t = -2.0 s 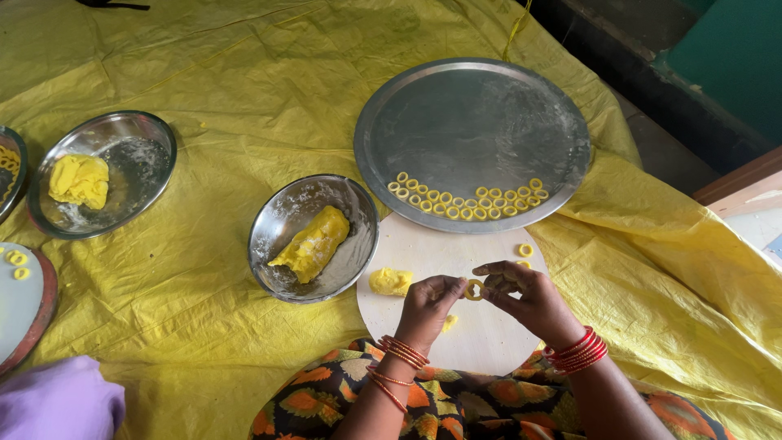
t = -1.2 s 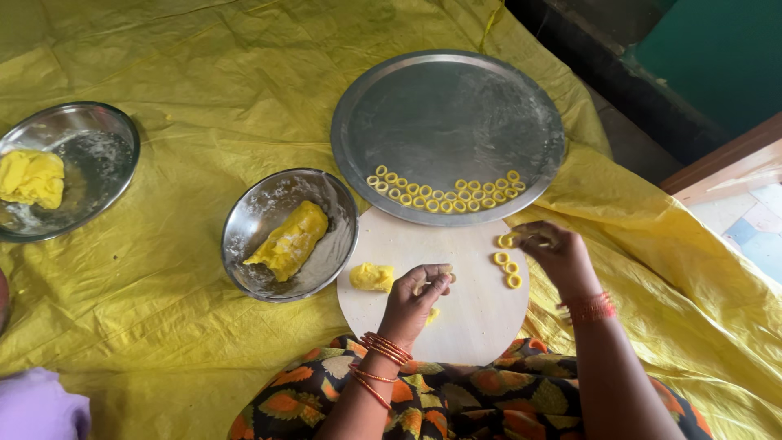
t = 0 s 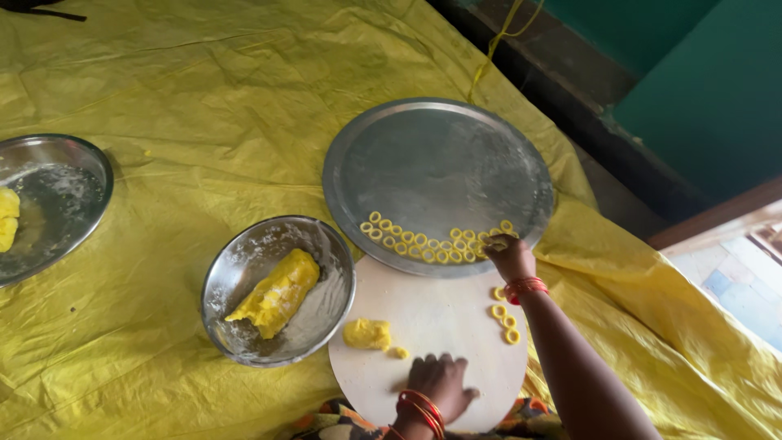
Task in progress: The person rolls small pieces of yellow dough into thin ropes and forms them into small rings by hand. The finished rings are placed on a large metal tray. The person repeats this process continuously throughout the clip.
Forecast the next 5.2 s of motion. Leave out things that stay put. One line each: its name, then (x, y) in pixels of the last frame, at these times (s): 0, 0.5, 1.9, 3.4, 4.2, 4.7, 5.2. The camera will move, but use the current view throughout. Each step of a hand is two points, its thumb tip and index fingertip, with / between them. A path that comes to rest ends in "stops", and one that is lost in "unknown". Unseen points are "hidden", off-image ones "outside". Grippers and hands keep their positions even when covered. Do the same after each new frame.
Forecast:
yellow dough ring: (491, 243) (438, 230) (429, 229) stops
yellow dough ring: (499, 293) hidden (503, 293) (437, 221) (445, 237) stops
right hand: (485, 248)/(491, 238) (444, 227)/(443, 224) (511, 296)/(508, 284) (437, 225)/(435, 216) (445, 219)/(437, 215) (462, 227)/(450, 222) (476, 234)/(465, 228)

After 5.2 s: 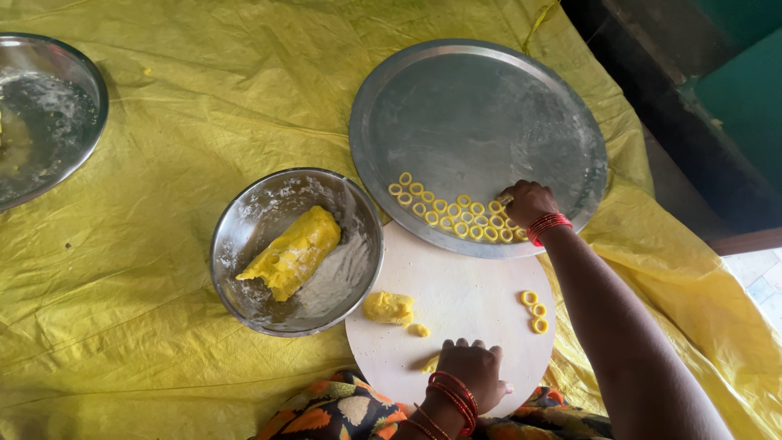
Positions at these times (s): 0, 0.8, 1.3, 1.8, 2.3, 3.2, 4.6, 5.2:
yellow dough ring: (528, 297) (528, 297) (531, 299) (505, 223) (449, 190) (449, 193) stops
right hand: (511, 209)/(499, 200) (521, 230)/(524, 221) (532, 298)/(532, 289) (500, 230)/(501, 222) (453, 188)/(453, 183) (459, 191)/(457, 180) (503, 221)/(503, 211) (539, 311)/(534, 300)

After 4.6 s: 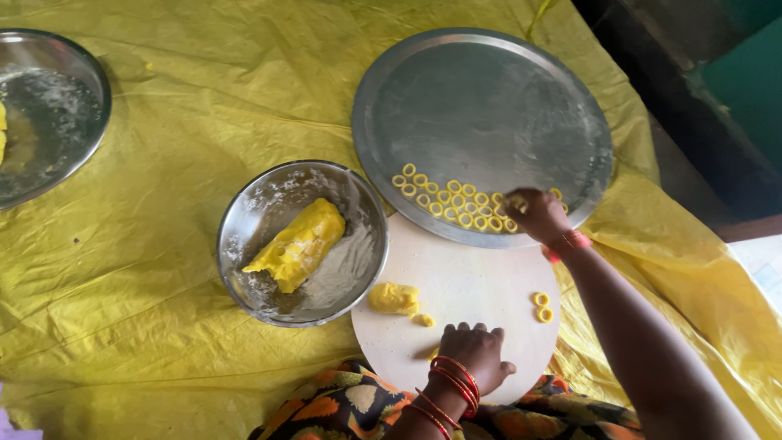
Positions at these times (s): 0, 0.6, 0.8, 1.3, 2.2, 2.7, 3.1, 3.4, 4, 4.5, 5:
yellow dough ring: (540, 299) (540, 298) (533, 284) (463, 176) (436, 175) stops
yellow dough ring: (544, 314) (544, 314) (544, 314) (544, 314) (544, 314) (544, 314) (544, 314) (538, 311) (499, 229) (425, 157) (429, 155)
right hand: (506, 209)/(505, 199) (542, 299)/(537, 288) (537, 284)/(537, 277) (454, 182)/(459, 174) (445, 172)/(439, 167) (444, 171)/(444, 165) (500, 242)/(499, 234) (544, 311)/(538, 297) (496, 236)/(495, 229) (427, 154)/(431, 146) (445, 154)/(438, 139)

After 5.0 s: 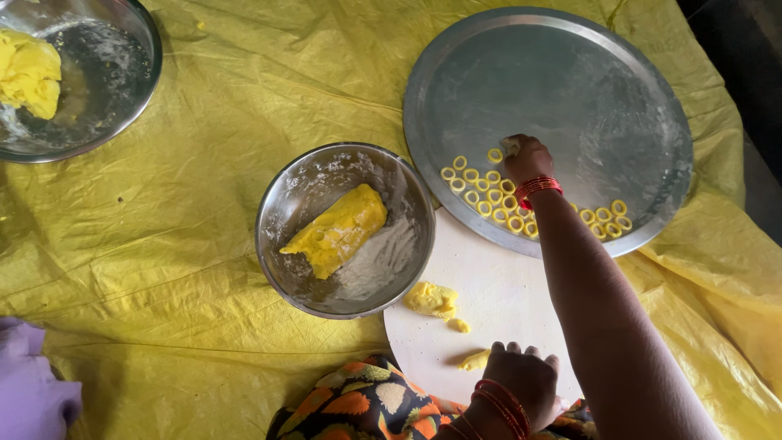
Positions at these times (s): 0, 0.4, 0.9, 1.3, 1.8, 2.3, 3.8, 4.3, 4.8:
yellow dough ring: (495, 155) (481, 164) (491, 166) stops
left hand: (561, 406)/(542, 372) (561, 401)/(542, 372) (563, 399)/(539, 368) (515, 336)/(505, 301) (489, 312)/(492, 307) (491, 318)/(486, 321) (530, 361)/(549, 311) (492, 348)/(506, 289) (503, 347)/(511, 287)
right hand: (512, 156)/(506, 140) (494, 160)/(486, 155) (509, 156)/(499, 150) (580, 281)/(577, 271) (628, 371)/(621, 354) (599, 342)/(596, 330) outside/(588, 376) outside/(557, 413) outside/(553, 412)

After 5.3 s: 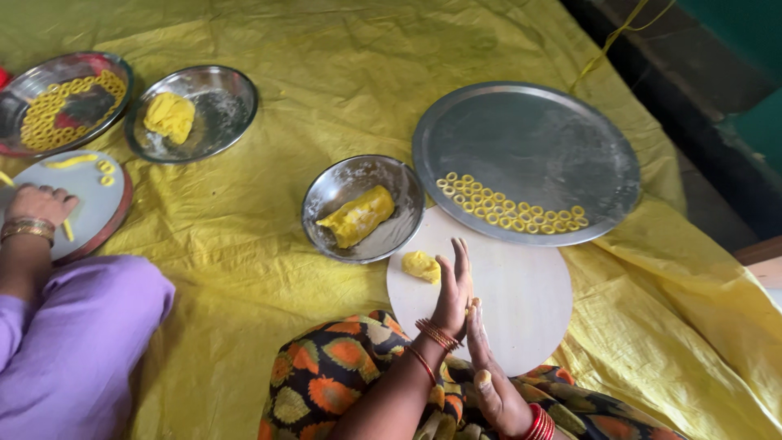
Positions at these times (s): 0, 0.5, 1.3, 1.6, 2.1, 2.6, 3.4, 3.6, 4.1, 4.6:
small piece of yellow dough: hidden hidden (492, 296) (463, 287) (469, 289) (481, 289) (466, 285) (454, 295) (456, 291) (457, 288)
left hand: (446, 261)/(464, 238) (444, 259)/(461, 235) (460, 273)/(495, 258) (433, 261)/(464, 243) (432, 263)/(479, 248) (431, 262)/(496, 252) (420, 258)/(479, 239) (407, 255)/(467, 233) (412, 255)/(464, 234) (426, 256)/(472, 241)
right hand: (484, 375)/(476, 317) (481, 363)/(477, 302) (496, 293)/(510, 255) (466, 356)/(467, 293) (458, 363)/(467, 296) (529, 303)/(524, 252) (455, 334)/(481, 271) (479, 348)/(462, 295) (443, 368)/(452, 301) (453, 364)/(457, 295)

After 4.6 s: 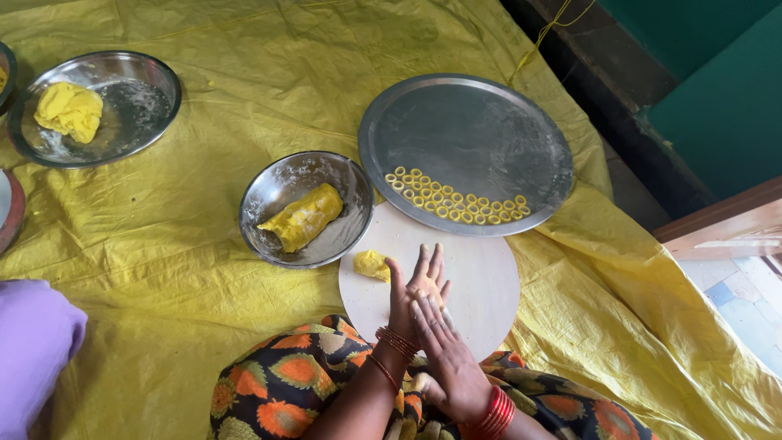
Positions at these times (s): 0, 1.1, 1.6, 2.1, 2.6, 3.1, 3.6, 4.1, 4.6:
small piece of yellow dough: (419, 295) (445, 299) (414, 304) (414, 308) (425, 301) (421, 300) (421, 301) (422, 304) (413, 311)
left hand: (385, 262)/(430, 242) (385, 263)/(443, 219) (368, 261)/(413, 224) (362, 264)/(410, 228) (374, 264)/(431, 231) (370, 262)/(426, 229) (372, 263)/(428, 230) (364, 257)/(416, 221) (368, 263)/(422, 226)
right hand: (420, 380)/(419, 303) (448, 365)/(461, 286) (413, 391)/(423, 306) (445, 372)/(429, 300) (425, 355)/(442, 278) (425, 352)/(439, 277) (422, 348)/(439, 275) (451, 351)/(461, 280) (410, 380)/(424, 299)

